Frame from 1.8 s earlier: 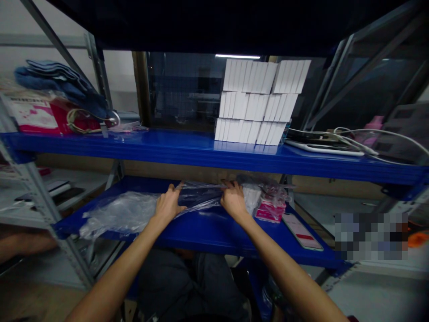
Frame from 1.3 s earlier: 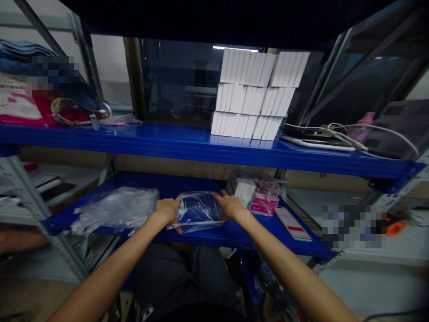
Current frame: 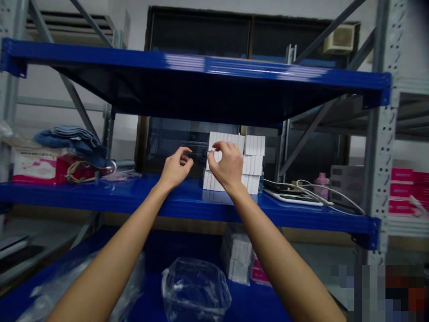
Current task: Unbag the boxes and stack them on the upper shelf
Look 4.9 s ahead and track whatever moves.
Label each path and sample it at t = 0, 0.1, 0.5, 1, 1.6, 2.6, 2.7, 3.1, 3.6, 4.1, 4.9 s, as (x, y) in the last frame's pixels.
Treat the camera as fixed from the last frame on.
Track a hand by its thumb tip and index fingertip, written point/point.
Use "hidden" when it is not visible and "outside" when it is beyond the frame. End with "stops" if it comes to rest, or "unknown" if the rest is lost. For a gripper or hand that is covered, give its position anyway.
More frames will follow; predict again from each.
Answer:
clear plastic bag: (196, 288) (196, 288) (196, 288) (196, 288) (196, 288) (196, 288) (196, 288) (194, 300) (191, 285) (182, 296) (175, 296)
bundle of white medicine boxes: (218, 142) (216, 141) (213, 143) (194, 167) (205, 293) (198, 271) (199, 278) (195, 284) (195, 288) (187, 290) (179, 293)
left hand: (192, 163)/(193, 155) (203, 178)/(199, 159) (207, 193)/(204, 166) (168, 168)/(172, 158) (183, 315)/(178, 263) (188, 263)/(183, 251) (189, 268)/(184, 255) (169, 280)/(168, 279) (179, 272)/(185, 261) (208, 297)/(213, 299) (208, 280)/(210, 291)
right hand: (213, 152)/(212, 149) (210, 142)/(218, 128) (206, 144)/(208, 134) (206, 178)/(220, 145) (212, 307)/(222, 256) (205, 291)/(219, 261) (206, 296)/(217, 265) (221, 290)/(220, 287) (219, 279)/(218, 260) (208, 292)/(203, 286) (207, 288)/(210, 293)

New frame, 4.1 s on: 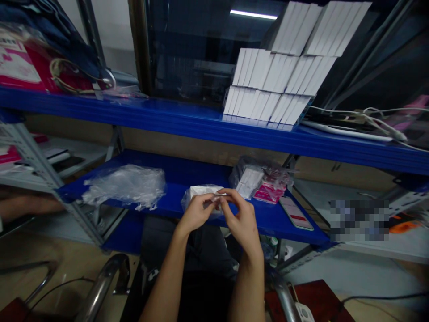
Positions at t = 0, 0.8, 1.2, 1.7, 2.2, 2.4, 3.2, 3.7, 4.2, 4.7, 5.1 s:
clear plastic bag: (201, 199) (194, 198) (205, 202) (207, 198) (207, 204) (208, 206) (209, 209) (208, 204) (210, 198) (228, 179) (231, 178)
bundle of white medicine boxes: (202, 196) (195, 197) (207, 204) (205, 197) (206, 206) (208, 208) (209, 211) (208, 203) (211, 198) (228, 179) (230, 178)
left hand: (221, 202)/(224, 204) (222, 192)/(222, 199) (218, 188)/(214, 191) (215, 208)/(216, 208) (201, 196)/(207, 199) (206, 198)/(210, 201) (206, 195)/(201, 198) (187, 192)/(184, 196) (207, 197)/(203, 200) (229, 186)/(227, 182) (225, 187)/(226, 183)
right hand: (221, 199)/(217, 195) (220, 197)/(221, 200) (218, 199)/(226, 202) (214, 198)/(213, 188) (208, 202)/(208, 191) (212, 200)/(207, 192) (217, 193)/(218, 191) (230, 195)/(231, 195) (213, 210)/(221, 192) (226, 187)/(238, 182) (229, 189)/(231, 192)

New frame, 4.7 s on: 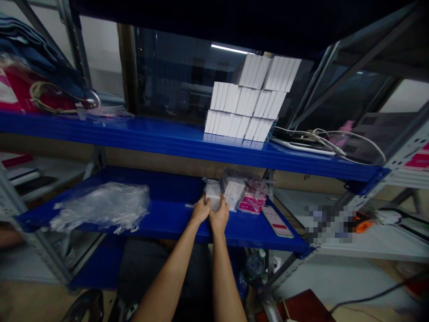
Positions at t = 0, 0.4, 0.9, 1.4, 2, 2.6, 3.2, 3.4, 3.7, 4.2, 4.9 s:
clear plastic bag: hidden hidden hidden (113, 203) (142, 196) (142, 195) (147, 197) (158, 197) (174, 199) (190, 211) (191, 202)
left hand: (214, 200)/(212, 196) (211, 201)/(212, 196) (146, 200)/(150, 197) (111, 209)/(117, 202) (155, 201)/(160, 199) (149, 206)/(153, 203) (148, 207)/(154, 206) (146, 207)/(155, 205) (160, 206)/(170, 206) (188, 204)/(191, 194) (181, 201)/(188, 198)
right hand: (211, 201)/(222, 195) (215, 203)/(216, 205) (163, 211)/(162, 210) (115, 221)/(117, 215) (173, 199)/(167, 196) (166, 201)/(166, 200) (175, 205)/(166, 207) (181, 202)/(177, 205) (188, 203)/(184, 204) (193, 195)/(185, 185) (199, 193)/(188, 186)

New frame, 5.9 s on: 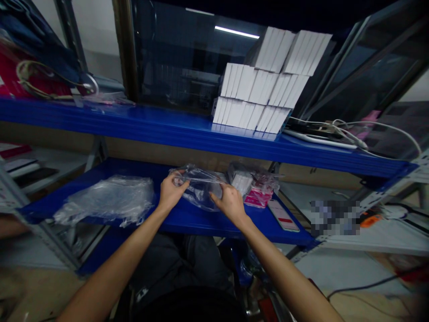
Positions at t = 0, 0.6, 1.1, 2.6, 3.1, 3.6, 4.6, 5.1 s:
clear plastic bag: (200, 187) (199, 207) (201, 214) (211, 219) (211, 219) (211, 219) (211, 219) (206, 220)
bundle of white and blue medicine boxes: (231, 81) (231, 81) (231, 81) (224, 78) (228, 110) (208, 206) (206, 200) (205, 206)
left hand: (188, 182)/(185, 172) (175, 223)/(183, 194) (191, 222)/(194, 204) (210, 119)/(204, 96) (186, 109)/(161, 67) (196, 225)/(188, 187) (198, 199)/(193, 189) (185, 198)/(185, 196)
right hand: (212, 194)/(217, 181) (223, 222)/(215, 200) (215, 216)/(218, 205) (216, 84)/(225, 64) (284, 117)/(303, 62) (220, 222)/(230, 185) (212, 209)/(219, 192) (231, 204)/(228, 214)

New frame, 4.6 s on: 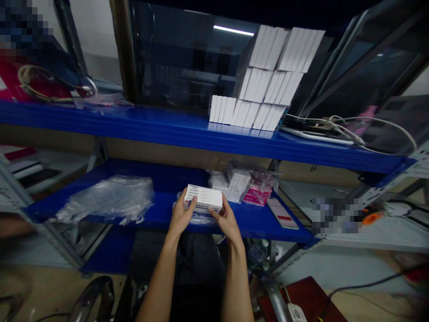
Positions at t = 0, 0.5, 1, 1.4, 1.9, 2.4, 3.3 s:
clear plastic bag: (200, 219) (198, 215) (187, 208) (191, 215) (199, 222) (194, 219) (182, 227)
bundle of white and blue medicine boxes: (204, 199) (203, 204) (205, 207) (194, 210) (207, 221) (207, 218) (206, 222)
left hand: (196, 197)/(192, 188) (183, 197)/(184, 195) (191, 195)/(197, 182) (218, 215)/(222, 204) (208, 202)/(211, 200) (209, 200)/(210, 197) (203, 204)/(209, 202)
right hand: (209, 207)/(217, 191) (228, 202)/(226, 212) (233, 201)/(232, 188) (206, 214)/(201, 210) (214, 203)/(213, 204) (211, 209)/(218, 202) (205, 205)/(206, 200)

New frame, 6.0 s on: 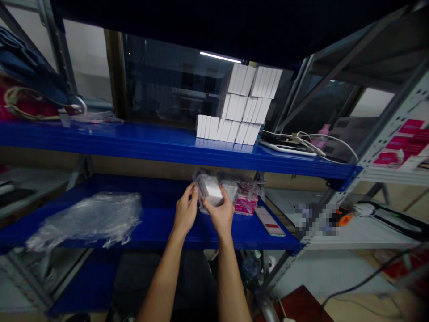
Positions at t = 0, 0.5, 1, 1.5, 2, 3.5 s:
clear plastic bag: (210, 188) (232, 181) (230, 181) (222, 184) (229, 180) (229, 180)
bundle of white and blue medicine boxes: (210, 189) (232, 182) (230, 182) (222, 185) (230, 180) (230, 180)
clear plastic bag: hidden hidden hidden hidden (105, 215) (164, 209)
left hand: (196, 190)/(197, 184) (226, 192)/(227, 180) (227, 197)/(224, 181) (212, 203)/(215, 186) (110, 214)/(117, 208) (158, 201)/(173, 186)
right hand: (204, 198)/(218, 185) (227, 176)/(238, 172) (224, 178)/(236, 176) (225, 181)/(228, 176) (137, 215)/(132, 214) (185, 200)/(174, 204)

